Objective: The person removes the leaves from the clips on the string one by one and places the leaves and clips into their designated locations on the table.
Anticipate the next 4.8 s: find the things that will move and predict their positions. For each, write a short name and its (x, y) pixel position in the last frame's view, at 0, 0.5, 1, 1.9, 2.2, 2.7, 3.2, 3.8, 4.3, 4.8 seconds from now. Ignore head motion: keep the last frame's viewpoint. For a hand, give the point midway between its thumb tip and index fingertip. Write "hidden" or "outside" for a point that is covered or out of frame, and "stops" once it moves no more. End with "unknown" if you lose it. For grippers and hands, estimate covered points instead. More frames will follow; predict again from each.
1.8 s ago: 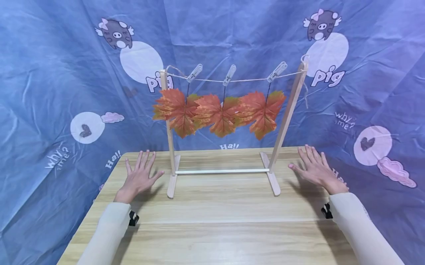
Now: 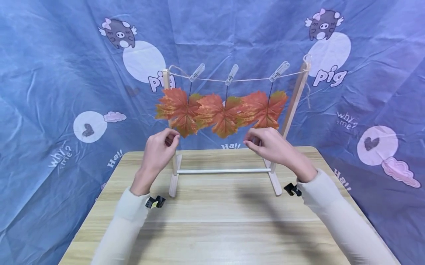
orange maple leaf: (183, 113) (183, 113) (183, 113) (190, 117) (192, 117) (193, 119) (191, 120) (185, 123) (182, 124) (181, 130)
white clothespin: (197, 72) (197, 72) (197, 72) (197, 73) (196, 73) (196, 74) (198, 70) (204, 67) (216, 68) (228, 77)
left hand: (182, 136) (188, 117) (190, 96) (195, 81) (196, 82) (196, 83) (194, 83) (185, 85) (181, 89) (178, 95)
right hand: (249, 144) (227, 119) (215, 84) (203, 65) (200, 63) (202, 65) (205, 60) (210, 57) (223, 59) (235, 68)

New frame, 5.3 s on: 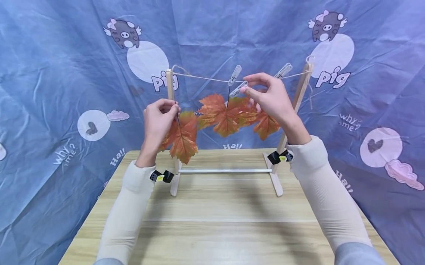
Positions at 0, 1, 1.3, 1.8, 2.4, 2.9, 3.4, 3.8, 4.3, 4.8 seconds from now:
orange maple leaf: (183, 136) (188, 153) (192, 157) (198, 163) (208, 169) (214, 172) (216, 180) (216, 186) (217, 193) (217, 194)
white clothespin: (238, 89) (251, 108) (254, 112) (260, 121) (272, 132) (286, 141) (293, 147) (294, 151) (291, 159) (292, 163)
left hand: (180, 103) (186, 123) (189, 128) (192, 136) (197, 147) (199, 157) (199, 164) (200, 173) (203, 181) (202, 183)
right hand: (246, 83) (259, 103) (263, 109) (267, 118) (280, 134) (292, 144) (299, 150) (300, 153) (298, 162) (299, 166)

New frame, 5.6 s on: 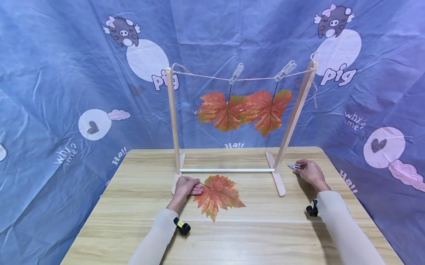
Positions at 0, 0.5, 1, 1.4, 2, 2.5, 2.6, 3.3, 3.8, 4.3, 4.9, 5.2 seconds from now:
orange maple leaf: (224, 111) (224, 111) (224, 111) (224, 111) (224, 111) (224, 111) (224, 111) (224, 111) (224, 111) (233, 114) (232, 117) (231, 118)
left hand: (203, 183) (200, 178) (198, 166) (200, 158) (210, 143) (219, 128) (221, 125) (230, 102) (232, 90) (237, 86) stops
right hand: (302, 167) (306, 162) (304, 154) (296, 151) (273, 141) (258, 128) (256, 124) (252, 88) (245, 65) (240, 66) stops

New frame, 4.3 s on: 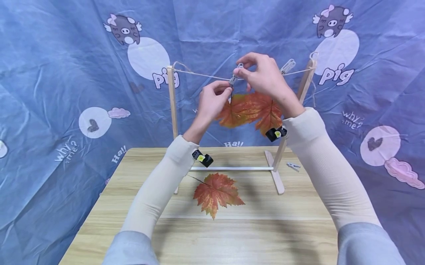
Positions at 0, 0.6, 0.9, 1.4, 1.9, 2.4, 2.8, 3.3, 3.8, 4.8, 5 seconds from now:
orange maple leaf: (232, 112) (231, 114) (230, 115) (233, 122) (229, 120) (226, 120) (223, 121) (219, 122) (217, 127) (208, 137) (208, 140)
white clothespin: (236, 74) (236, 74) (237, 74) (237, 74) (237, 71) (241, 70) (245, 68) (250, 72) (257, 81) (270, 96) (272, 99)
left hand: (236, 85) (238, 85) (238, 84) (238, 85) (235, 83) (232, 86) (227, 86) (222, 90) (217, 95) (203, 107) (201, 110)
right hand: (239, 65) (240, 66) (241, 66) (244, 65) (245, 60) (249, 59) (252, 60) (258, 66) (264, 76) (276, 94) (278, 98)

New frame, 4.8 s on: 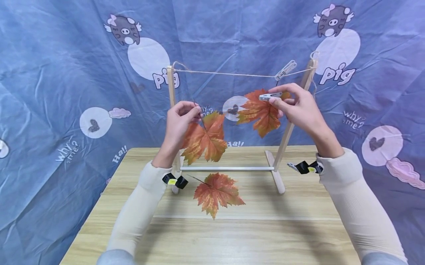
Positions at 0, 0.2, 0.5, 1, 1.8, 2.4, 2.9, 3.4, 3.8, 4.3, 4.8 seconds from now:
orange maple leaf: (207, 138) (206, 140) (207, 145) (210, 153) (212, 166) (211, 175) (211, 179) (213, 186) (214, 190) (216, 193) (219, 196)
white clothespin: (270, 96) (272, 99) (275, 105) (279, 113) (283, 125) (284, 138) (288, 145) (291, 153) (292, 158) (294, 164) (294, 169)
left hand: (202, 107) (201, 110) (200, 115) (201, 125) (203, 139) (201, 150) (201, 155) (201, 163) (203, 169) (202, 174) (204, 178)
right hand: (275, 94) (278, 98) (281, 105) (284, 112) (289, 126) (290, 138) (294, 147) (296, 156) (298, 160) (299, 166) (301, 172)

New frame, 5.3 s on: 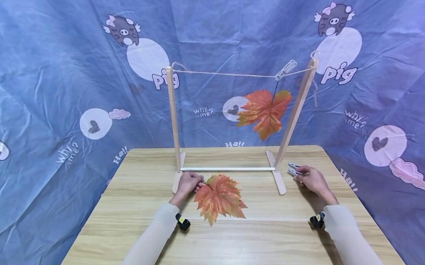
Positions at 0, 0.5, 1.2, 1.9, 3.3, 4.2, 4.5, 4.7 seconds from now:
left hand: (207, 181) (205, 182) (204, 177) (214, 164) (243, 124) (267, 96) (274, 92) (277, 86)
right hand: (302, 176) (302, 176) (303, 168) (294, 152) (287, 112) (298, 72) (304, 57) (300, 57)

